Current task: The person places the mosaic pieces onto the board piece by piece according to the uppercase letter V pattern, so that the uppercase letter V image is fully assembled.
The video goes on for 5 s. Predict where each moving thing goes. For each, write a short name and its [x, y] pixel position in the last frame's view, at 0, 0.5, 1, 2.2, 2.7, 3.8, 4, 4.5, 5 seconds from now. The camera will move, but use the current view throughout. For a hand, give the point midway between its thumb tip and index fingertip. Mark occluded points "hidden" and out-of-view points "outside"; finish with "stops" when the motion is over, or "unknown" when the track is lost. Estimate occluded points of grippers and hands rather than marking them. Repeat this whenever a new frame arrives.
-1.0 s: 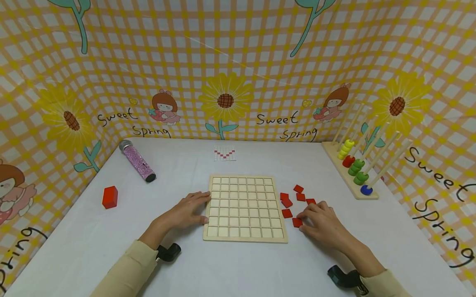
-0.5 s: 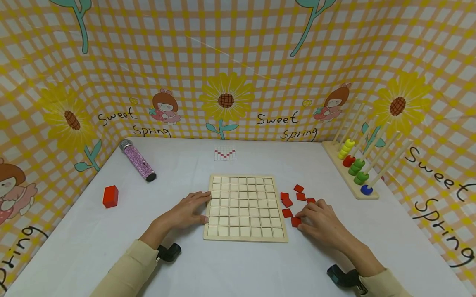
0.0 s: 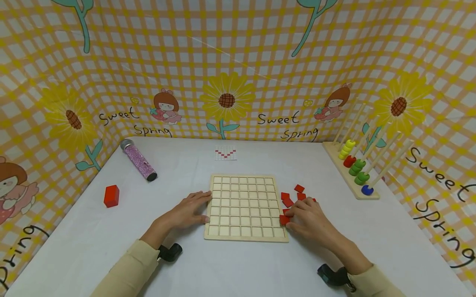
red square mosaic tile: [284, 220] [271, 219] [255, 221] [245, 221] stops
right hand: [298, 220] [285, 217] [269, 219] [259, 220] [271, 215] [300, 213] [300, 212] [301, 214] [304, 216]

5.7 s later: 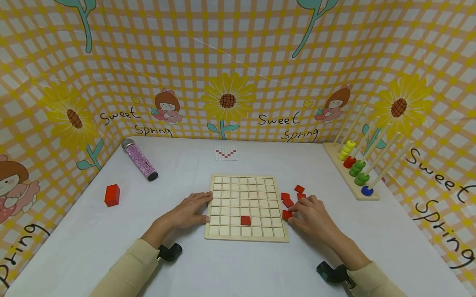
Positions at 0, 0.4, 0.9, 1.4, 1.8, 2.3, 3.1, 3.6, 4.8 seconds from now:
red square mosaic tile: [287, 215] [276, 213] [259, 212] [247, 212] [239, 211] stops
right hand: [300, 215] [290, 213] [273, 212] [261, 210] [253, 210] [249, 210] [252, 209] [266, 205] [298, 202]

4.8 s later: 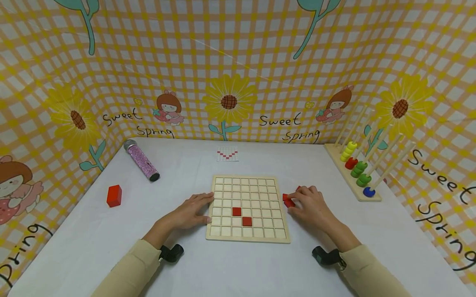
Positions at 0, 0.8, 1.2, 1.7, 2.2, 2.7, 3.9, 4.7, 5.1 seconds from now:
red square mosaic tile: [289, 204] [290, 206] [290, 208] [290, 209] [287, 209] [275, 209] [236, 205] [228, 203] [227, 202]
right hand: [300, 203] [304, 206] [305, 208] [305, 209] [302, 209] [291, 209] [252, 205] [243, 202] [243, 202]

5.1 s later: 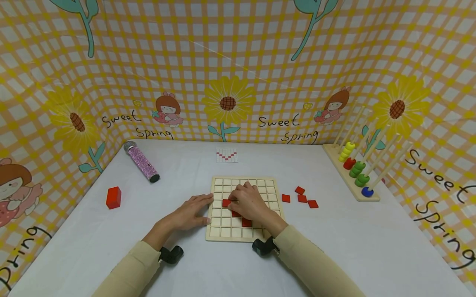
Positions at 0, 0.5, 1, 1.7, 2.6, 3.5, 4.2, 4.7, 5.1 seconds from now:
red square mosaic tile: [286, 198] [286, 198] [286, 198] hidden [286, 197] [285, 198] [284, 195] [271, 195] [253, 198]
right hand: [242, 203] [242, 203] [248, 201] [277, 198] [297, 196] [300, 198] [299, 196] [286, 195] [268, 197]

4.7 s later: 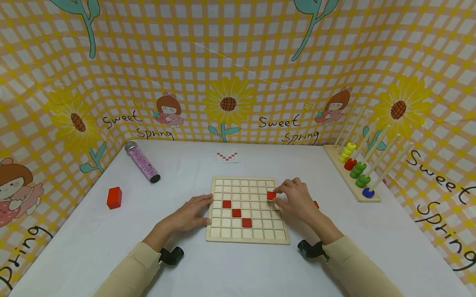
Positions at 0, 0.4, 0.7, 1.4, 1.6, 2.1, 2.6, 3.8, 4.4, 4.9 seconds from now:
red square mosaic tile: [271, 196] [253, 198] [239, 198] [222, 195] stops
right hand: [286, 196] [269, 198] [254, 199] [237, 195] [236, 193] [234, 194] [233, 196] [243, 191] [266, 192] [295, 194]

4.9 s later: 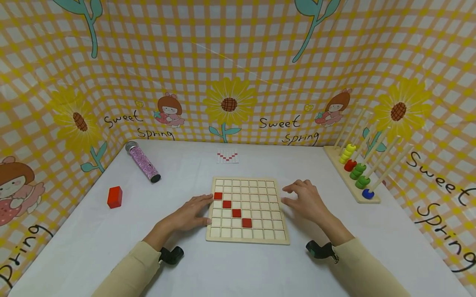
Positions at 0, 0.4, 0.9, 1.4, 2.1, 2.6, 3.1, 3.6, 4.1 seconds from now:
red square mosaic tile: [313, 205] [313, 205] [313, 204] [314, 205] [314, 206] [309, 206] [299, 209] [283, 210] [269, 212]
right hand: [295, 194] [313, 199] [322, 204] [325, 206] [328, 207] [323, 207] [314, 210] [298, 211] [283, 212]

